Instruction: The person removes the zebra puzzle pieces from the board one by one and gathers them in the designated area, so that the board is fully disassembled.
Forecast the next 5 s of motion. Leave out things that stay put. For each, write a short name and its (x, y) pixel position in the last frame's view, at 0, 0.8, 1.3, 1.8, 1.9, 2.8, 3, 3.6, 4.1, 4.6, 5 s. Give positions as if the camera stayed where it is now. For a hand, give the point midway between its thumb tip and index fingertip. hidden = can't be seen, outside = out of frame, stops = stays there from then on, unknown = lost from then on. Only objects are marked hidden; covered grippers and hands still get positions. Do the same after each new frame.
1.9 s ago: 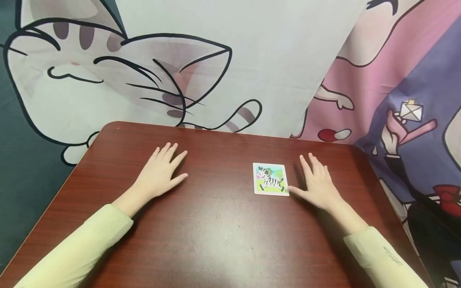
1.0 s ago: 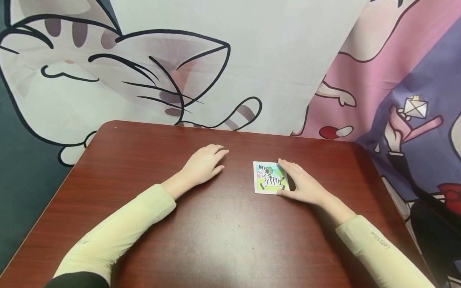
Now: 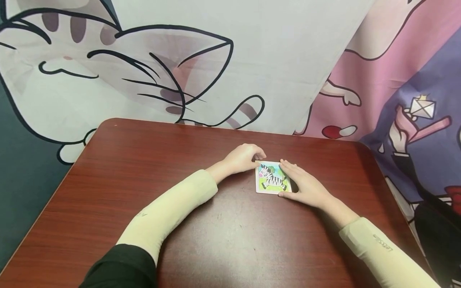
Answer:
blue corner puzzle piece with zebra head: (264, 168) (264, 168) (264, 168) (262, 167) (262, 166) (227, 159) (217, 158) (197, 158) stops
left hand: (262, 161) (264, 166) (265, 167) (263, 161) (263, 161) (227, 154) (216, 153) (197, 153) stops

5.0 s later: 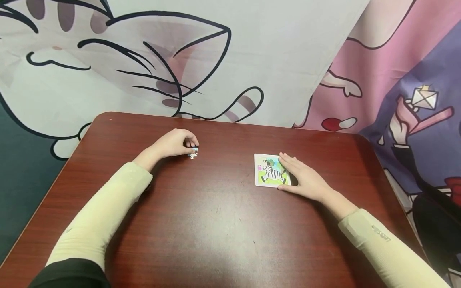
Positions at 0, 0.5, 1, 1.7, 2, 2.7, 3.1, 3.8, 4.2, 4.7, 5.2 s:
left hand: (194, 148) (208, 144) (231, 144) (260, 151) (264, 154) (267, 157) (269, 161) (268, 162) (269, 162) (270, 161) (271, 159)

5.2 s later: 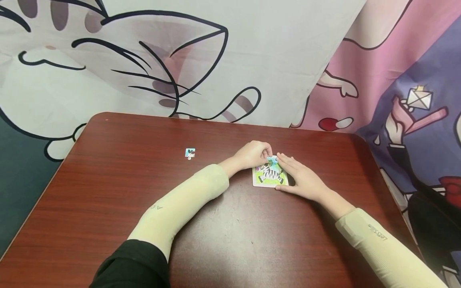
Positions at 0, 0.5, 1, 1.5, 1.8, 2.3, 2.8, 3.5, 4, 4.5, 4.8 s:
blue and green edge puzzle piece: (272, 161) (272, 161) (270, 161) (259, 159) (244, 159) (222, 155) (216, 155) (213, 155) stops
left hand: (269, 159) (270, 160) (268, 159) (256, 157) (241, 157) (218, 154) (211, 151) stops

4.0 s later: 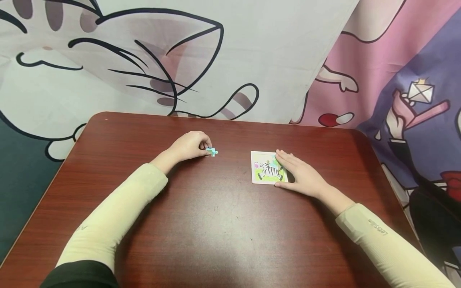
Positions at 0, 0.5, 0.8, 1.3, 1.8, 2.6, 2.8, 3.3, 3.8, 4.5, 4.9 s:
left hand: (209, 152) (208, 151) (207, 151) (212, 146) (241, 147) (267, 153) (270, 154) (273, 156) stops

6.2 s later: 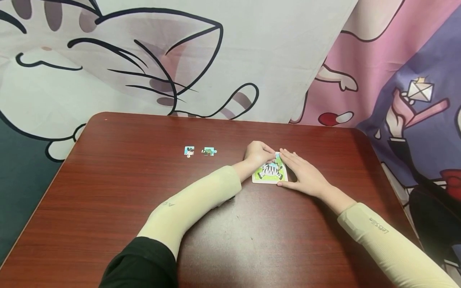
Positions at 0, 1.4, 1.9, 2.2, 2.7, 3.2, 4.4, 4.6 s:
blue and lime corner puzzle piece: (278, 158) (242, 154) (231, 151) stops
left hand: (276, 155) (240, 149) (228, 146) stops

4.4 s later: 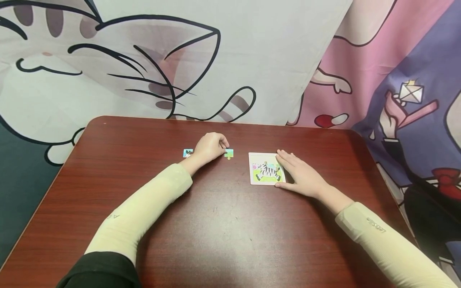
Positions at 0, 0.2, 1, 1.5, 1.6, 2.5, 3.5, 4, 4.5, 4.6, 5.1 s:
left hand: (224, 148) (224, 148) (224, 148) (230, 147) (234, 148) (254, 162) (257, 168) stops
right hand: (276, 171) (275, 170) (265, 172) stops

